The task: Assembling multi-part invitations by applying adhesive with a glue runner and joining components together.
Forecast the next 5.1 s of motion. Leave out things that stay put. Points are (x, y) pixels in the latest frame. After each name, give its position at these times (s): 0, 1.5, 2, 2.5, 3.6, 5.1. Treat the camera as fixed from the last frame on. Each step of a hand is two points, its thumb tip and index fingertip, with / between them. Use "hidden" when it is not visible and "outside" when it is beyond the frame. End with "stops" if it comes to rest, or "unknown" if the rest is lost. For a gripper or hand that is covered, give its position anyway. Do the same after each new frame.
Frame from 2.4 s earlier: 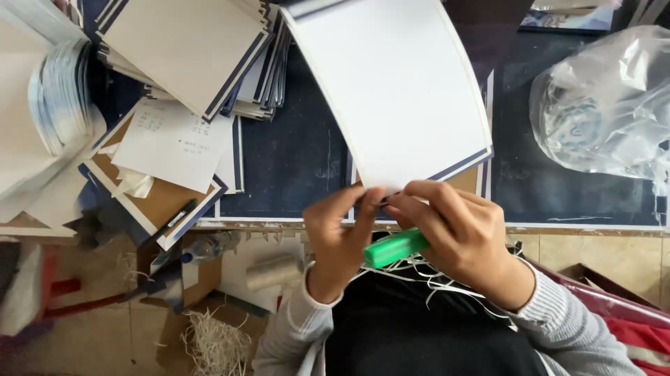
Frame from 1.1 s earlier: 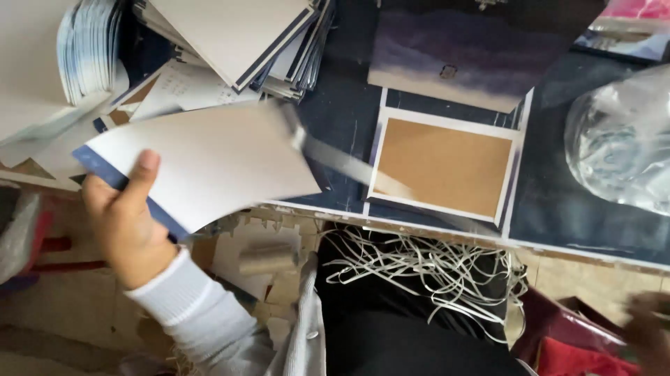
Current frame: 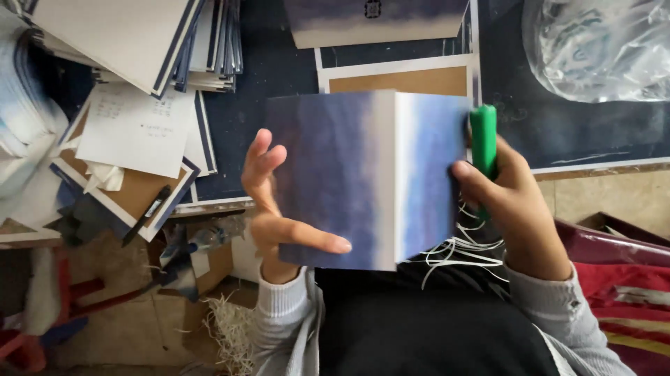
green plastic hand tool: (484, 151) (629, 197) (479, 157) (471, 138) (479, 131) (475, 121)
blue gatefold invitation card: (372, 180) (467, 187) (394, 153) (390, 138) (399, 136) (401, 139)
left hand: (331, 246)/(342, 252) (323, 188)/(356, 163) (330, 165)/(321, 175) (327, 151)/(319, 163) (333, 148)/(325, 156) (335, 144)/(324, 160)
right hand: (454, 165)/(463, 154) (565, 193)/(605, 153) (477, 155)/(479, 114) (468, 140)/(468, 102) (465, 134)/(471, 100) (464, 125)/(470, 95)

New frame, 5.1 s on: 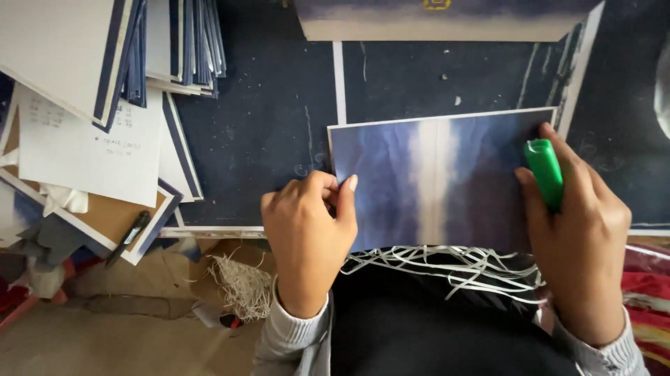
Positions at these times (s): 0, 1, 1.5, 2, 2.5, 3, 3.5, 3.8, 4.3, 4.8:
green plastic hand tool: (545, 172) (611, 189) (577, 183) (541, 198) (415, 165) (425, 211) (484, 228) (474, 182) outside (577, 82)
blue gatefold invitation card: (440, 183) (451, 193) (450, 190) (434, 183) (427, 201) (420, 206) (423, 215) (448, 201) (462, 191) (456, 179)
left hand: (351, 178)/(337, 198) (345, 167)/(329, 184) (342, 166)/(328, 184) (344, 170)/(325, 187) (356, 207)/(332, 203) (297, 244)/(271, 244) (411, 258)/(397, 182) (348, 226)/(328, 198) (362, 232)/(335, 211) (356, 218)/(311, 205)
right hand: (527, 172)/(547, 133) (545, 193)/(554, 167) (519, 212)/(538, 215) (536, 221)/(569, 178) (431, 158)/(481, 166) (327, 214)/(303, 197) (452, 258)/(496, 200) (435, 212)/(510, 164) (669, 243)/outside (558, 128)/(597, 73)

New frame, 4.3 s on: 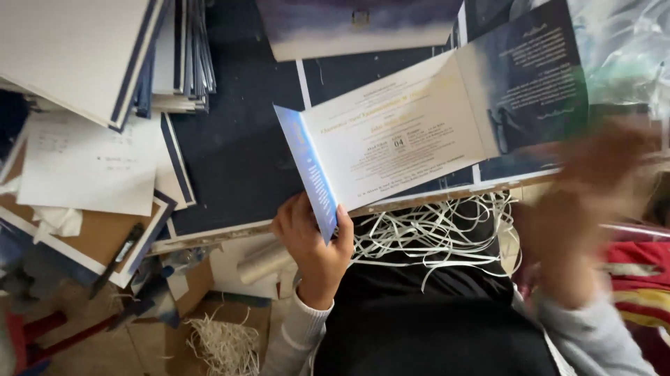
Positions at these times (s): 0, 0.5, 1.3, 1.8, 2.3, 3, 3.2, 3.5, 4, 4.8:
green plastic hand tool: (575, 117) (466, 68) (561, 151) (402, 192) (514, 171) (492, 161) (523, 142) (392, 260) (422, 330) (503, 240)
blue gatefold invitation card: (403, 134) (397, 133) (388, 131) (390, 153) (424, 95) stops
blue gatefold invitation card: (73, 52) (73, 52) (73, 52) (73, 52) (73, 52) (29, 65) outside (222, 155) hidden (45, 260)
purple invitation cover board with brown back: (361, 25) (361, 25) (361, 25) outside (410, 79) (413, 178) stops
left hand: (340, 206)/(315, 191) (334, 203)/(294, 189) (378, 196)/(337, 153) outside (356, 78)/(369, 74) (87, 115)/(103, 128) (31, 143)/(83, 164) (288, 205)/(297, 209) (416, 279)/(402, 252) (2, 252)/outside
right hand: (565, 168)/(611, 138) (466, 103)/(474, 59) (563, 152)/(565, 120) (398, 184)/(373, 156) (514, 165)/(494, 131) (500, 164)/(501, 115) (533, 146)/(522, 84) (367, 222)/(382, 194) (441, 273)/(425, 251) (498, 264)/(494, 259)

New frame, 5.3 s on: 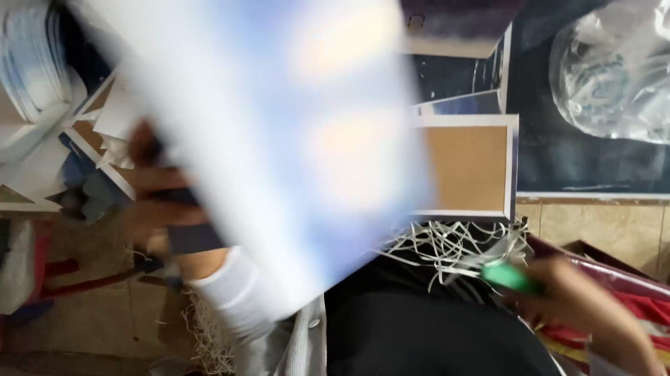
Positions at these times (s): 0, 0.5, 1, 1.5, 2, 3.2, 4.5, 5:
green plastic hand tool: (511, 278) (588, 131) (531, 148) (538, 167) (544, 183) (502, 154) (606, 253) (500, 163)
blue gatefold invitation card: (283, 146) (418, 166) (427, 174) (568, 251) (444, 154) (449, 113) (465, 164) (444, 117)
purple invitation cover board with brown back: (461, 167) (461, 167) (443, 160) (431, 155) (431, 114) stops
left hand: (165, 186)/(212, 223) (343, 218)/(351, 216) (369, 174)/(344, 104) (433, 191)/(434, 153) (373, 177)/(351, 190) (358, 155)/(348, 163) (350, 172)/(341, 175) (350, 164)/(338, 177)
right hand: (505, 296)/(512, 297) (587, 139)/(536, 125) (503, 176)/(511, 168) (611, 177)/(627, 136) (500, 178)/(533, 155) (496, 154)/(502, 132) (531, 216)/(557, 189) (498, 158)/(503, 130)

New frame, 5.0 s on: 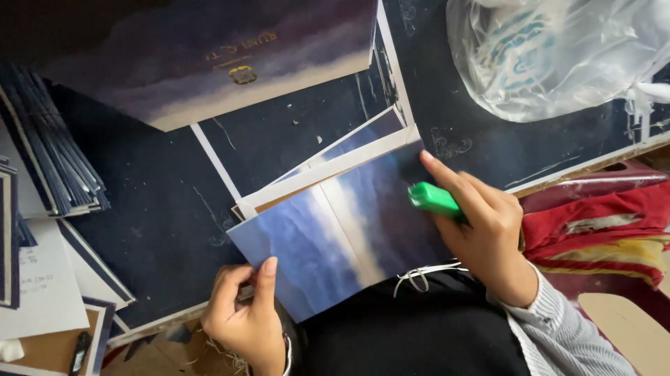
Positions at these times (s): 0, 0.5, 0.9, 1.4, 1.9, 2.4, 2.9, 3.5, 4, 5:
green plastic hand tool: (435, 200) (430, 185) (474, 248) (427, 192) (428, 187) (430, 185) (446, 174) (439, 174) (431, 176) (474, 154)
blue gatefold invitation card: (340, 228) (339, 219) (347, 245) (335, 223) (339, 220) (343, 220) (347, 219) (345, 217) (345, 218) (341, 207)
left hand: (268, 259)/(261, 277) (265, 246)/(263, 262) (257, 275)/(254, 293) (259, 244)/(259, 260) (264, 241)/(264, 259) (267, 238)/(263, 253) (267, 233)/(264, 257) (273, 229)/(265, 248) (273, 228)/(267, 248) (260, 221)/(261, 243)
right hand: (432, 187)/(428, 160) (423, 181)/(419, 151) (441, 207)/(445, 182) (427, 188)/(418, 156) (422, 184)/(419, 154) (426, 184)/(421, 153) (422, 169)/(426, 148) (423, 173)/(426, 150) (425, 176)/(421, 147) (434, 201)/(440, 187)

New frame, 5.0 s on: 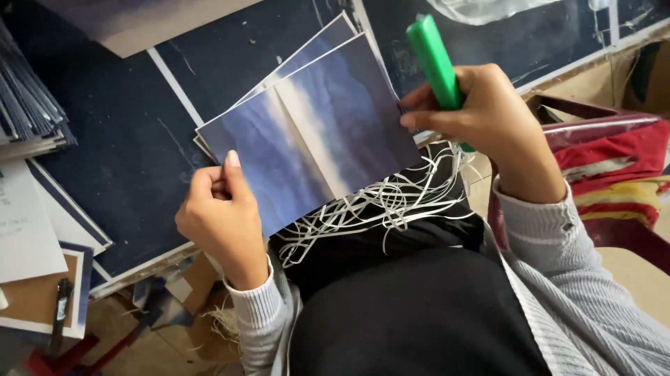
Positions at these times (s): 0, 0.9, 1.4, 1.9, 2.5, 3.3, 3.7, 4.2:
green plastic hand tool: (437, 68) (367, 74) (248, 143) (198, 132) (334, 181) (210, 147) (287, 194) (548, 18)
blue gatefold invitation card: (309, 136) (307, 139) (304, 138) (304, 139) (303, 143) (314, 125) (315, 127) (325, 119)
left hand: (230, 155)/(233, 179) (235, 153)/(223, 190) (276, 220)/(246, 229) (168, 263)/(174, 254) (324, 213)/(266, 150) (267, 212)/(216, 213) (257, 213)/(222, 199) (284, 219)/(201, 190)
right hand: (402, 123)/(408, 111) (397, 73)/(352, 64) (283, 128)/(228, 140) (226, 132)/(173, 138) (341, 185)/(337, 142) (256, 172)/(227, 152) (330, 190)/(304, 179) (548, 39)/(538, 53)

